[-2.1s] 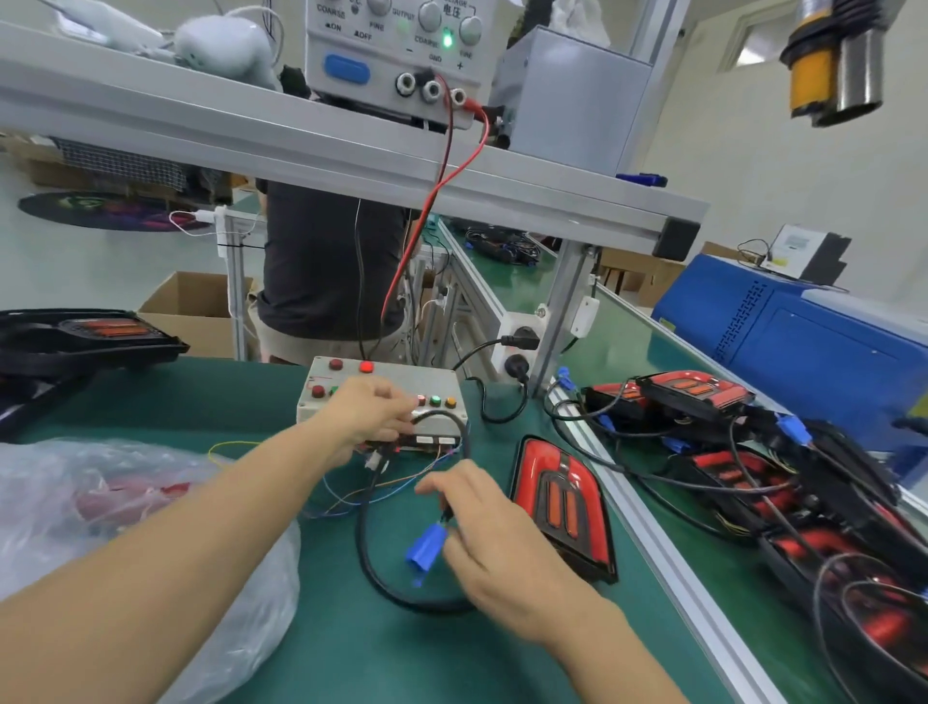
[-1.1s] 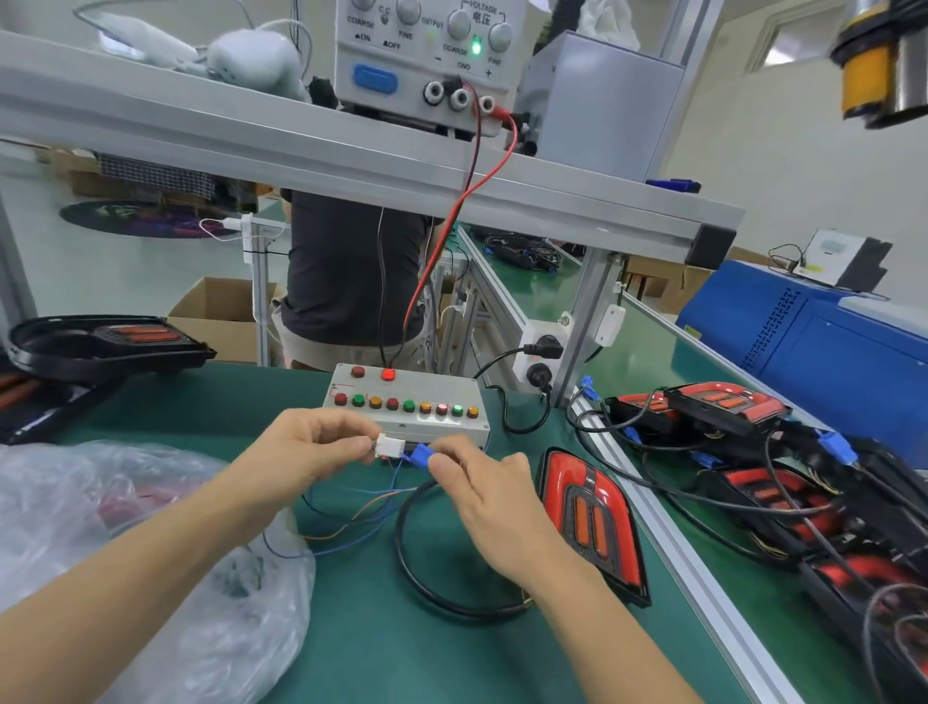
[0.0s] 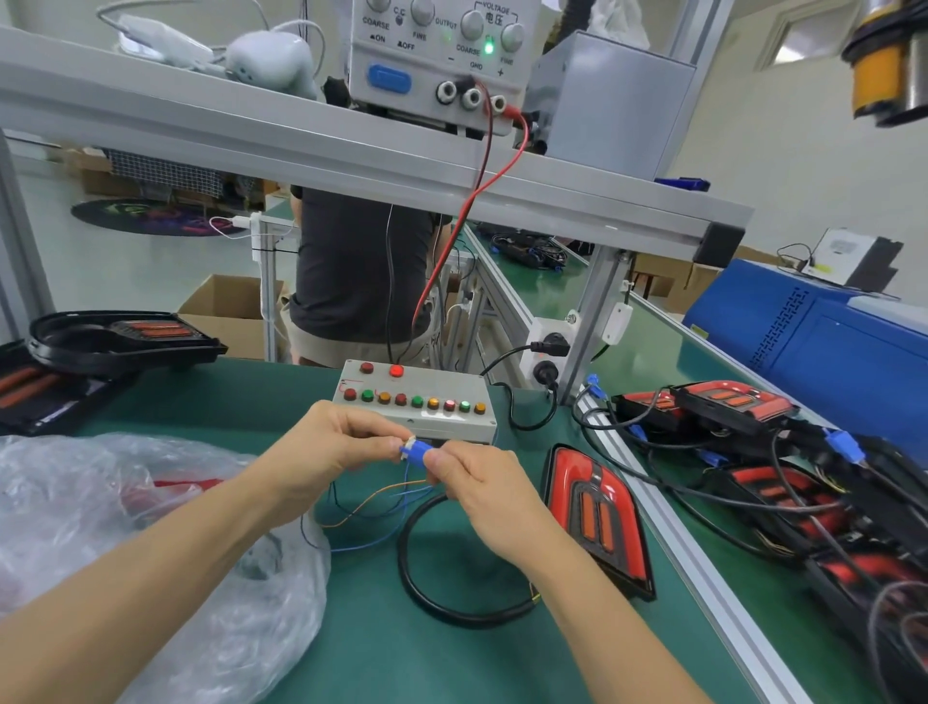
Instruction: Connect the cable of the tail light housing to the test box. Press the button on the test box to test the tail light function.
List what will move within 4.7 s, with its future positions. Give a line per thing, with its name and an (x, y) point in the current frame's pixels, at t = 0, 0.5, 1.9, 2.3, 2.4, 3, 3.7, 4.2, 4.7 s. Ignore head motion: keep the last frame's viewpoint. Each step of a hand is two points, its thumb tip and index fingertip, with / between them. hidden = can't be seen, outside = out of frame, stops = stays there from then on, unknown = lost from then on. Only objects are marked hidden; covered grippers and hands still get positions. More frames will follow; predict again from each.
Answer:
red tail light with black cable and blue plug: (597, 517) (597, 517) (582, 491) stops
white test connector with coloured wires: (407, 449) (421, 524) (432, 564) stops
left hand: (404, 449)/(416, 445) (408, 518)/(426, 528) (331, 427)/(354, 377) (338, 419)/(357, 378) (339, 424)/(358, 379) (498, 446)/(469, 393) (500, 454)/(464, 397) (496, 452)/(465, 398) (492, 449)/(466, 398)
right hand: (428, 445)/(436, 486) (627, 477)/(655, 477) (643, 485)/(592, 476) stops

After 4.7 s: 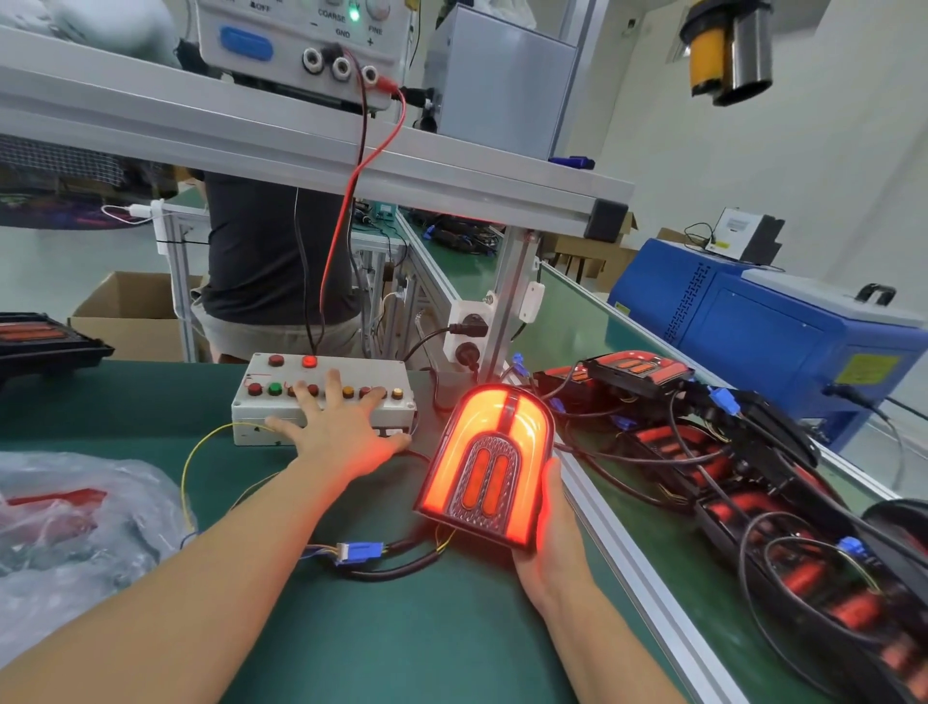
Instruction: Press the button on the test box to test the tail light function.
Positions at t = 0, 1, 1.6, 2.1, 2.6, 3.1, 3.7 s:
red tail light with black cable and blue plug: (487, 466) (491, 466) (496, 476) (491, 495) (488, 493) (512, 502) (512, 502)
white test connector with coloured wires: (342, 553) (342, 553) (342, 553) (342, 553) (346, 552) (328, 520) (304, 476)
left hand: (411, 432)/(383, 384) (398, 417)/(386, 382) (397, 418)/(386, 383) (402, 415)/(393, 384) (350, 546)/(313, 561) (369, 514)/(349, 526) (304, 467)/(277, 488)
right hand: (551, 457)/(509, 448) (555, 457)/(511, 447) (559, 463)/(515, 456) (537, 476)/(507, 488) (512, 460)/(530, 443) (356, 518)/(362, 499) (402, 458)/(411, 475)

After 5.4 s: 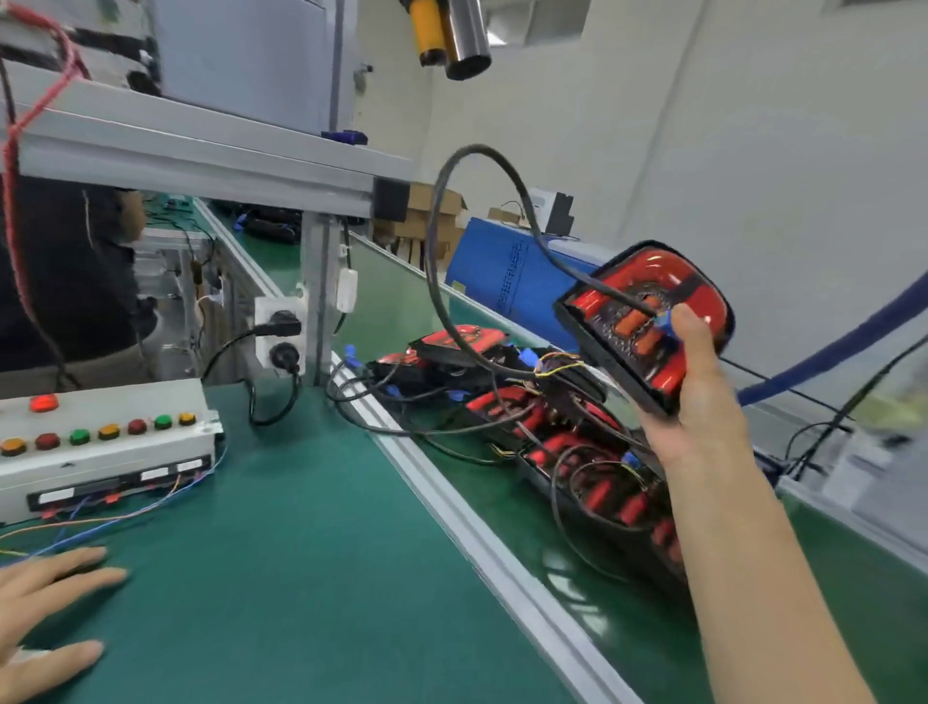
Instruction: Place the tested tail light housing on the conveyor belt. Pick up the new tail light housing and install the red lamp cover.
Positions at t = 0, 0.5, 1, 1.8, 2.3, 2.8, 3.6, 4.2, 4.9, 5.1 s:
black tail light housing with cable: outside outside outside outside outside outside outside outside (251, 642) (296, 617)

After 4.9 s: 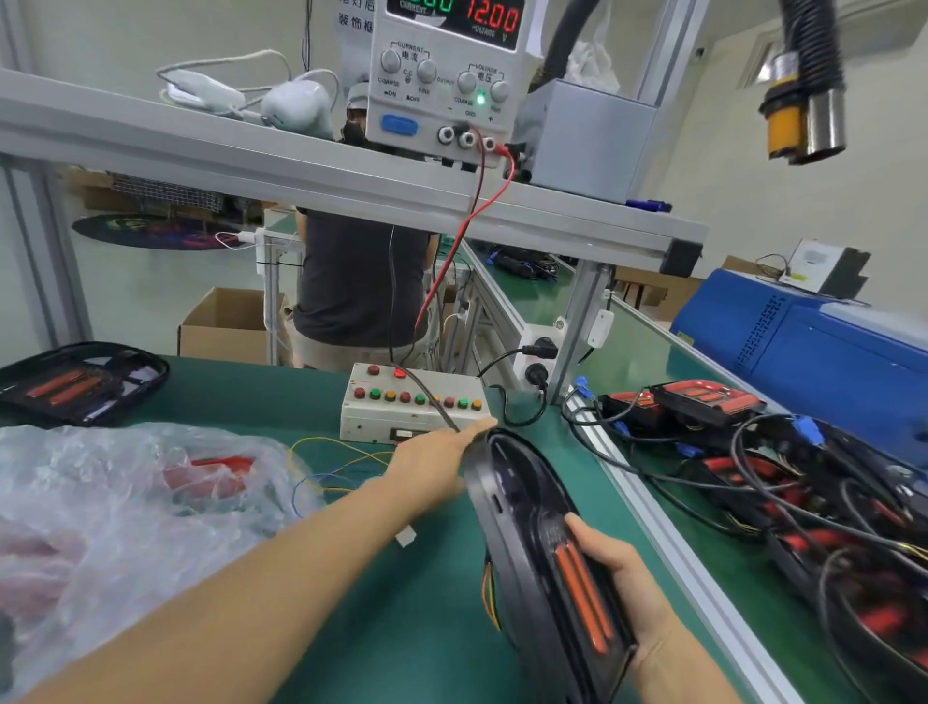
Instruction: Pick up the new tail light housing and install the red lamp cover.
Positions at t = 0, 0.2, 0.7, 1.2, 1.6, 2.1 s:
black tail light housing with cable: (551, 573) (587, 570) (545, 509) (523, 500) stops
left hand: (458, 462)/(473, 437) (413, 408)/(413, 408) (284, 479)/(256, 469) (236, 478)/(188, 495) (268, 358)/(262, 349) (182, 521)/(182, 521)
right hand: (563, 553)/(503, 555) (601, 559)/(542, 563) (553, 494)/(539, 509) (535, 484)/(518, 502) (528, 486)/(507, 506) (530, 486)/(518, 505)

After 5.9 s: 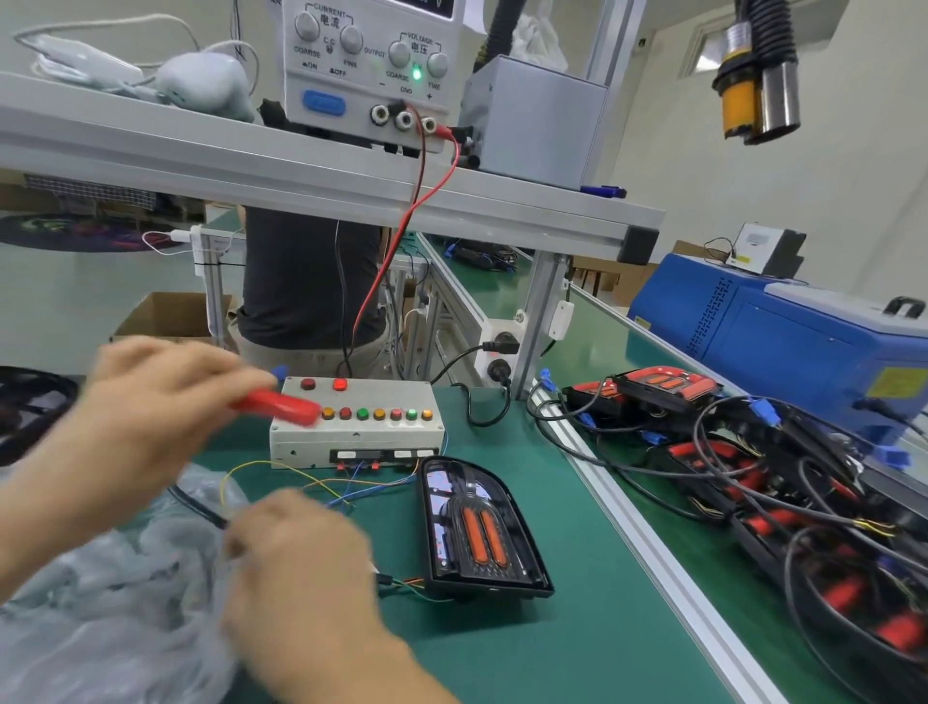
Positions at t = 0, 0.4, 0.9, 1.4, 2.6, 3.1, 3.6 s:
curved red lamp cover: (273, 405) (450, 479) (529, 474) (502, 485) (489, 488) (486, 478) hidden
left hand: (234, 398)/(271, 370) (420, 456)/(462, 457) (447, 460)/(422, 469) (438, 468)/(444, 460) (462, 434)/(449, 442) (431, 402)/(430, 418) unknown
right hand: (243, 555)/(230, 531) (462, 467)/(462, 440) (551, 497)/(549, 507) (525, 525)/(514, 500) (499, 536)/(477, 522) (500, 516)/(478, 516) unknown

